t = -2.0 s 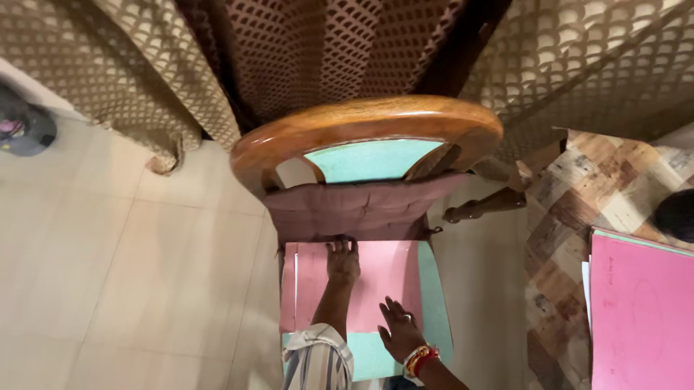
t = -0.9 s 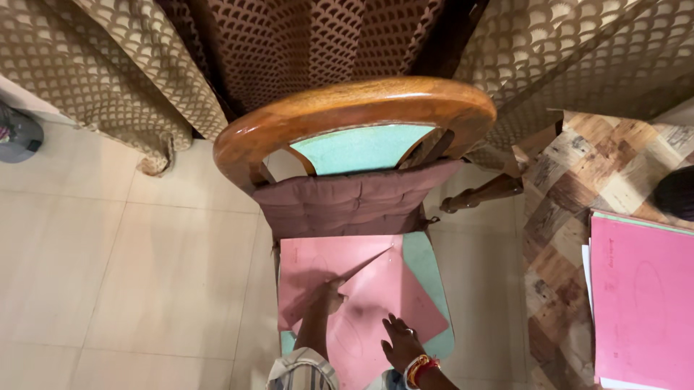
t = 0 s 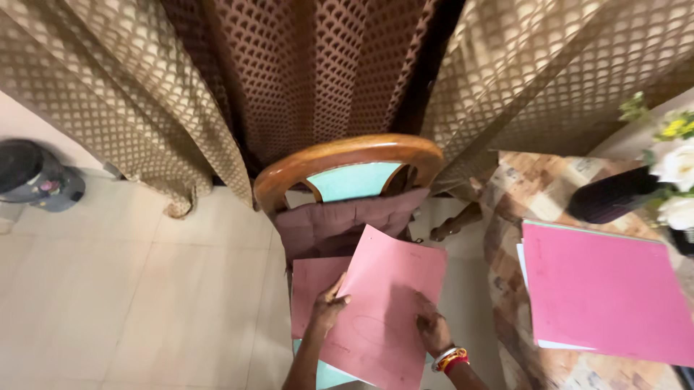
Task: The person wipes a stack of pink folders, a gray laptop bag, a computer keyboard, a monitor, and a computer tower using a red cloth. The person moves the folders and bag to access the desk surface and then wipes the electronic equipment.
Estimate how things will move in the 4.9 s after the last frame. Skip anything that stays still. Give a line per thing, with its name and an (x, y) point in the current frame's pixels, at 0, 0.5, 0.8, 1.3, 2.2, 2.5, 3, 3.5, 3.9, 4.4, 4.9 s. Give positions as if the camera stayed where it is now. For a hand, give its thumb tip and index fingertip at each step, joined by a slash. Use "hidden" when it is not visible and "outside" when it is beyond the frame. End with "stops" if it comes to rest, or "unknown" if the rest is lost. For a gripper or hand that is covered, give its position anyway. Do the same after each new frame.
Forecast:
pink folder: (383, 307) (405, 304) (445, 293) (526, 320) (557, 312) (553, 305) (546, 300) (555, 297) (590, 292) stops
left hand: (350, 300)/(343, 276) (362, 284)/(371, 271) (395, 262)/(410, 254) (483, 266)/(500, 264) (528, 261)/(545, 264) (527, 256)/(541, 260) (517, 254)/(534, 254) (529, 264)/(542, 252) (521, 269)/(533, 255) (475, 249)/(483, 234) (388, 256)/(393, 239)
right hand: (418, 317)/(415, 300) (440, 309)/(436, 288) (476, 311)/(483, 279) (539, 350)/(571, 327) (550, 352)/(578, 336) (542, 341)/(572, 327) (543, 341)/(569, 324) (571, 343)/(577, 335) (545, 320)/(562, 309) (511, 302)/(527, 283) (449, 291)/(463, 265)

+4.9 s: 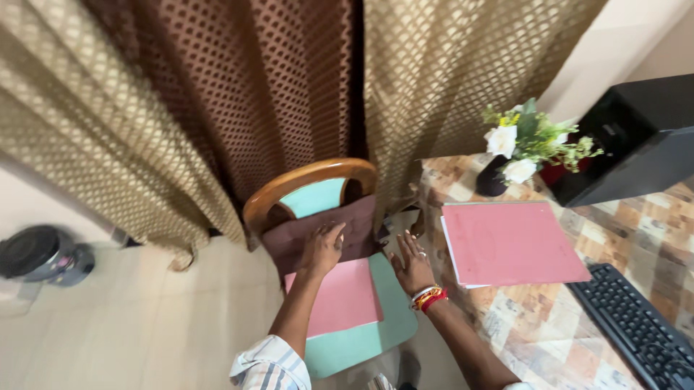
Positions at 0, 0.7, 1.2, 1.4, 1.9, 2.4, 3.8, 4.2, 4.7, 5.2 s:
pink folder: (336, 298) (336, 298) (336, 298) (336, 298) (333, 291) (345, 303) (379, 278) (429, 265) (467, 268) (479, 259)
left hand: (340, 237)/(342, 224) (308, 260)/(308, 247) (320, 277)/(320, 266) (326, 279)/(326, 270) (330, 275)/(330, 262) (331, 286)/(342, 270) (348, 272)/(355, 252) (398, 244)/(411, 226) (442, 235)/(462, 228) (470, 226)/(481, 226)
right hand: (392, 256)/(400, 235) (362, 270)/(367, 250) (363, 285)/(367, 267) (361, 288)/(365, 272) (364, 301)/(369, 287) (369, 309)/(373, 295) (407, 290)/(413, 268) (448, 283)/(465, 260) (477, 293)/(503, 278) (479, 283)/(502, 273)

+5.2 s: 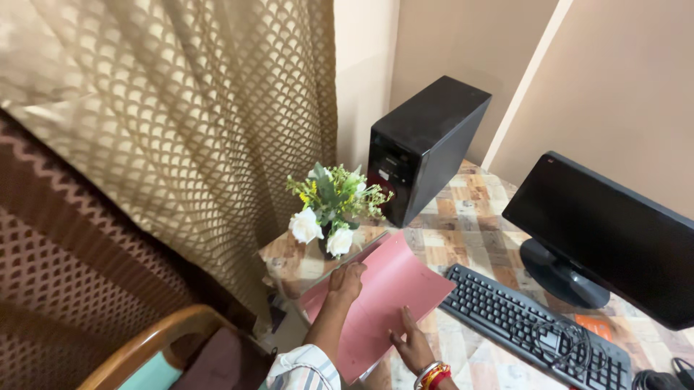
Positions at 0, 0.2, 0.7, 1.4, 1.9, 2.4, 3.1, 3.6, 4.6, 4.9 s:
left hand: (355, 275)/(365, 268) (355, 275)/(364, 267) (352, 280)/(358, 266) (359, 287)/(359, 267) (381, 329)/(379, 305) outside/(419, 373) outside/(448, 363) (467, 371)/(459, 345) outside/(529, 364) outside/(535, 367)
right hand: (390, 332)/(404, 307) (387, 328)/(400, 303) (390, 332)/(400, 306) (405, 328)/(417, 309) (429, 363)/(447, 338) outside outside outside/(542, 383) outside outside

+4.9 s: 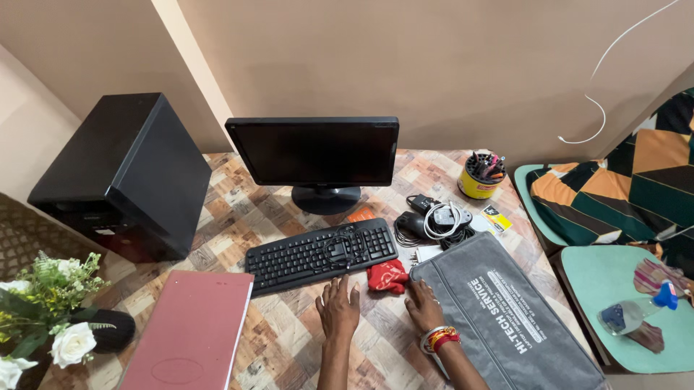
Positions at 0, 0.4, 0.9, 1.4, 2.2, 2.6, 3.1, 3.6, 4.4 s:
red cloth: (386, 276) (386, 276) (386, 276) (386, 276) (392, 275) (389, 279) (387, 288) (388, 290) (366, 322)
left hand: (356, 289)/(343, 275) (339, 293)/(327, 279) (310, 303)/(296, 289) (296, 310)/(277, 295) (315, 326)/(299, 312) (320, 345)/(304, 330) (328, 345)/(313, 328) (358, 308)/(342, 288) (347, 297)/(336, 280)
right hand: (405, 298)/(413, 278) (389, 297)/(397, 274) (361, 293)/(366, 270) (360, 293)/(364, 269) (373, 301)/(377, 278) (380, 294)/(387, 268) (389, 304)/(389, 287) (383, 300)/(382, 278) (366, 329)/(371, 301)

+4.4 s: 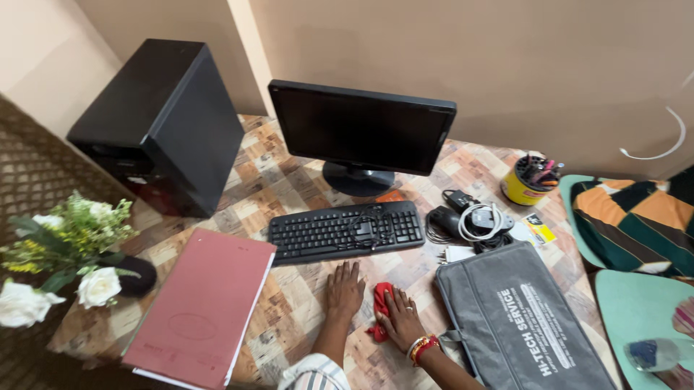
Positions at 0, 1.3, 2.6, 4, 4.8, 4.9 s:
red cloth: (382, 309) (228, 329) (223, 281) (186, 333) (237, 308) (224, 321)
left hand: (364, 281)/(354, 263) (243, 332)/(230, 318) (209, 327)/(195, 311) (194, 337)/(186, 316) (231, 340)/(193, 315) (238, 342)/(202, 312)
right hand: (380, 315)/(388, 288) (256, 326)/(230, 312) (248, 278)/(233, 260) (214, 329)/(200, 312) (256, 310)/(254, 286) (245, 322)/(239, 299)

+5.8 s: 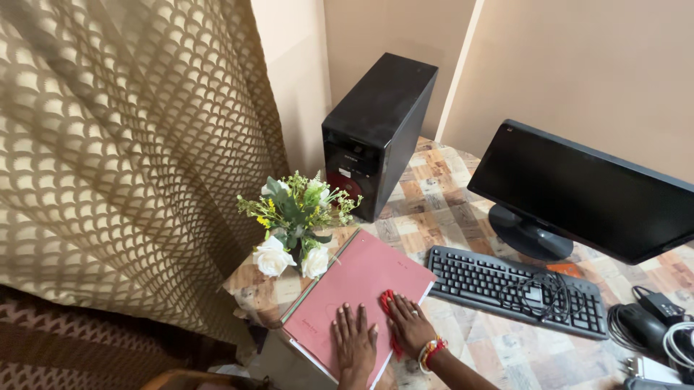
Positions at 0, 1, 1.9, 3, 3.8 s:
red cloth: (390, 314) (409, 275) (435, 316) (470, 364) (527, 382)
left hand: (376, 326)/(360, 305) (378, 322)/(362, 300) (376, 323)/(360, 300) (420, 362)/(412, 332) (447, 380)/(435, 346)
right hand: (392, 323)/(392, 299) (407, 281)/(412, 263) (431, 322)/(442, 300) (463, 366)/(475, 342) (519, 389)/(535, 364)

